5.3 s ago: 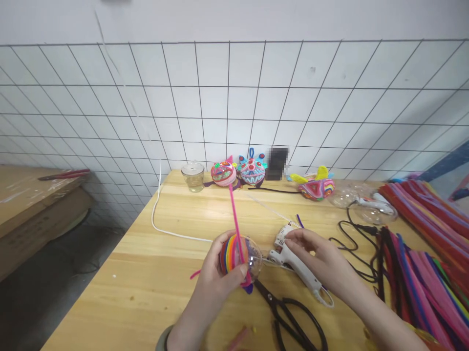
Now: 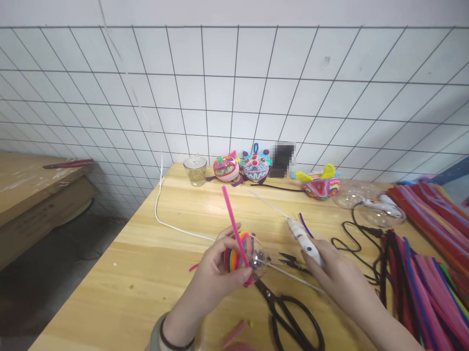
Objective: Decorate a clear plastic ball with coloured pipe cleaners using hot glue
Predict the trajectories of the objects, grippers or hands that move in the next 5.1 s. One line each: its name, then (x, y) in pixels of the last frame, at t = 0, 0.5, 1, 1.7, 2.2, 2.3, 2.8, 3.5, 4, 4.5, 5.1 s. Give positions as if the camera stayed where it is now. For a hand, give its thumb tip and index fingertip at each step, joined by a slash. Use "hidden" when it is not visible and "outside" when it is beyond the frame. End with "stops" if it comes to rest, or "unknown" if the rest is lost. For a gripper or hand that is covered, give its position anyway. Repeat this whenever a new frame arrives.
pink pipe cleaner: (236, 232) (243, 232) (269, 238) (285, 244) (283, 241) (283, 241) (278, 239) (276, 239) (272, 235) (272, 235) (270, 244)
white hot glue gun: (306, 244) (298, 247) (293, 230) stops
left hand: (253, 272)/(248, 254) (257, 277)/(250, 261) (260, 281)/(248, 249) (256, 277)/(244, 242) (255, 278)/(243, 243) (256, 278)/(242, 242) (254, 278)/(242, 242) (254, 273)/(240, 240) (255, 269)/(239, 231) (242, 254)/(236, 223) (251, 268)/(236, 225)
right hand: (305, 253)/(301, 245) (298, 256)/(292, 243) (255, 258)/(250, 264) (262, 249)/(262, 252) (260, 248)/(260, 251) (260, 249)/(260, 250) (256, 248)/(261, 249) (254, 246)/(260, 249) (256, 245)/(261, 246) (257, 242)/(260, 246) (252, 255)/(252, 262)

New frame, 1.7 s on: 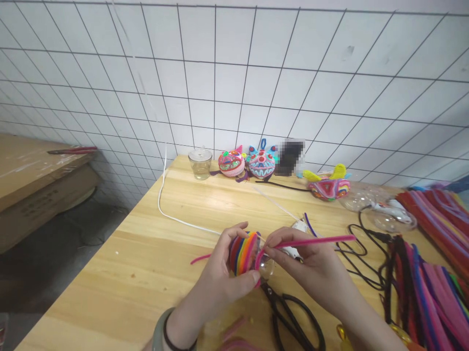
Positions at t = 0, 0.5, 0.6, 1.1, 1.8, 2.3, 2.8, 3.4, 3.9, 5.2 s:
pink pipe cleaner: (293, 244) (291, 241) (291, 241) (285, 238) (284, 238) (279, 234) (279, 234) (277, 243) (276, 244) (269, 242)
left hand: (261, 276)/(249, 240) (260, 276)/(248, 240) (260, 276)/(247, 240) (259, 277)/(247, 240) (258, 272)/(245, 237) (260, 268)/(244, 227) (247, 252)/(241, 220) (256, 266)/(240, 221) (255, 269)/(239, 221) (257, 270)/(236, 219)
right hand: (269, 248)/(268, 250) (266, 246)/(267, 249) (266, 247)/(266, 249) (262, 247)/(267, 247) (261, 244)/(266, 248) (264, 244)/(267, 245) (265, 241)/(266, 245) (258, 253)/(258, 260) (258, 257)/(255, 260) (256, 256)/(249, 257)

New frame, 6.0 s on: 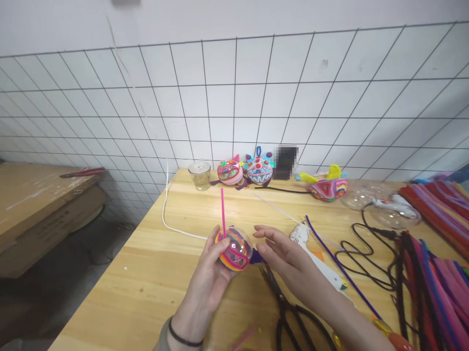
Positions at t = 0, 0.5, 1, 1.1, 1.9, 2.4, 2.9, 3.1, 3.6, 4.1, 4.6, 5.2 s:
clear plastic ball with rainbow pipe cleaners: (234, 249) (224, 244) (217, 239) (214, 238) (212, 236) (213, 237) (215, 237) (215, 237) (214, 236) (215, 237) (215, 237) (219, 239)
pink pipe cleaner: (224, 232) (221, 228) (210, 225) (205, 225) (198, 223) (200, 222) (200, 222) (201, 222) (200, 221) (202, 222) (202, 223) (208, 225)
white hot glue gun: (309, 253) (309, 253) (309, 253) (309, 253) (305, 251) (302, 247) (288, 243) (286, 244) (285, 229) (285, 227) (277, 234) (273, 239)
left hand: (229, 238)/(221, 226) (227, 238)/(202, 225) (219, 232)/(198, 221) (216, 229)/(196, 220) (211, 227)/(205, 221) (213, 228)/(210, 224) (215, 228)/(209, 221) (215, 228)/(209, 222) (214, 227)/(208, 221) (214, 228)/(208, 223) (216, 228)/(209, 224) (220, 231)/(207, 221)
right hand: (257, 244)/(252, 238) (248, 263)/(241, 252) (250, 271)/(239, 256) (251, 275)/(240, 262) (318, 266)/(320, 266) (310, 263)/(309, 253) (298, 261)/(294, 248) (294, 261)/(291, 247) (294, 242)/(291, 234) (293, 241)/(291, 231) (286, 248)/(282, 238) (283, 252)/(280, 243)

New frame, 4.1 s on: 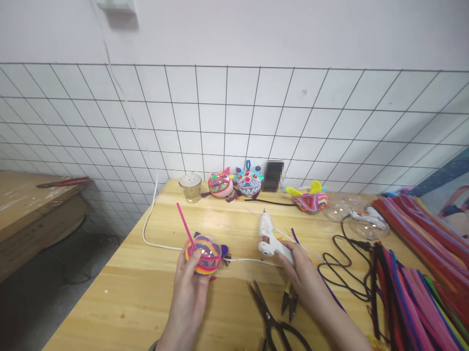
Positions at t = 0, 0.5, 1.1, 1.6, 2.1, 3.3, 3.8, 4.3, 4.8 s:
clear plastic ball with rainbow pipe cleaners: (204, 255) (204, 255) (208, 257) (215, 263) (220, 265) (225, 263) (229, 265) (240, 269) (244, 273)
pink pipe cleaner: (191, 240) (192, 240) (198, 243) (211, 246) (212, 246) (210, 250) (213, 253) (223, 252) (223, 256)
white hot glue gun: (271, 244) (263, 252) (260, 256) (262, 260) (256, 240) stops
left hand: (203, 246)/(198, 240) (205, 247)/(199, 241) (209, 250)/(197, 238) (220, 260)/(202, 242) (222, 261)/(205, 242) (224, 265)/(212, 238) (226, 264)/(214, 239) (224, 262)/(217, 240) (213, 265)/(222, 256)
right hand: (280, 255)/(278, 245) (274, 263)/(270, 253) (271, 266)/(268, 257) (272, 270)/(268, 255) (248, 285)/(246, 256) (227, 271)/(228, 245) (231, 268)/(233, 242) (244, 266)/(241, 236) (247, 268)/(243, 239)

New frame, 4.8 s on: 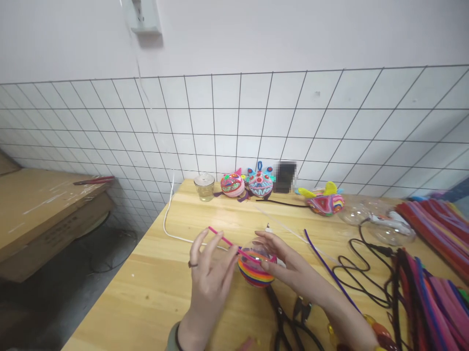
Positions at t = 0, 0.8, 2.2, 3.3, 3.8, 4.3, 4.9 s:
pink pipe cleaner: (237, 249) (244, 257) (240, 253) (243, 247) (244, 246) (246, 245) (239, 250)
left hand: (228, 256)/(237, 247) (236, 258)/(246, 255) (238, 254)/(239, 257) (239, 257)/(247, 248) (241, 258)/(249, 250) (241, 260)/(249, 245) (241, 256)/(236, 239)
right hand: (260, 260)/(255, 235) (260, 265)/(254, 238) (256, 259)/(252, 237) (257, 254)/(255, 235) stops

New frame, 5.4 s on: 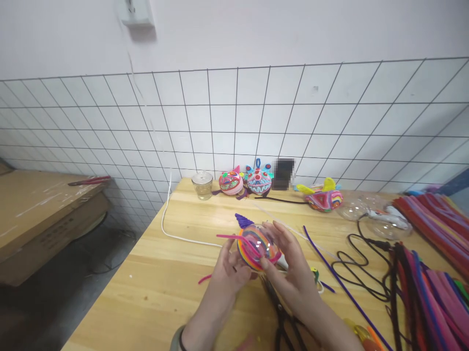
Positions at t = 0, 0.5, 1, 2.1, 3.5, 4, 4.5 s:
clear plastic ball with rainbow pipe cleaners: (258, 249) (245, 256) (231, 247) (222, 242) (222, 250) (220, 257) (211, 268)
pink pipe cleaner: (245, 242) (233, 255) (219, 247) (216, 234) (219, 254) (231, 270) (214, 276)
long translucent glue stick: (305, 237) (305, 237) (305, 237) (320, 245) outside outside outside
left hand: (246, 264)/(234, 236) (250, 272)/(238, 238) (235, 253)/(222, 232) (232, 244)/(217, 229) (226, 266)/(218, 270) (230, 277)/(226, 276) (197, 303)/(199, 322)
right hand: (261, 258)/(271, 225) (250, 272)/(258, 238) (297, 241)/(297, 225) (319, 246)/(315, 248) (420, 287)/(393, 294) (359, 316)/(343, 313) (348, 324)/(336, 327)

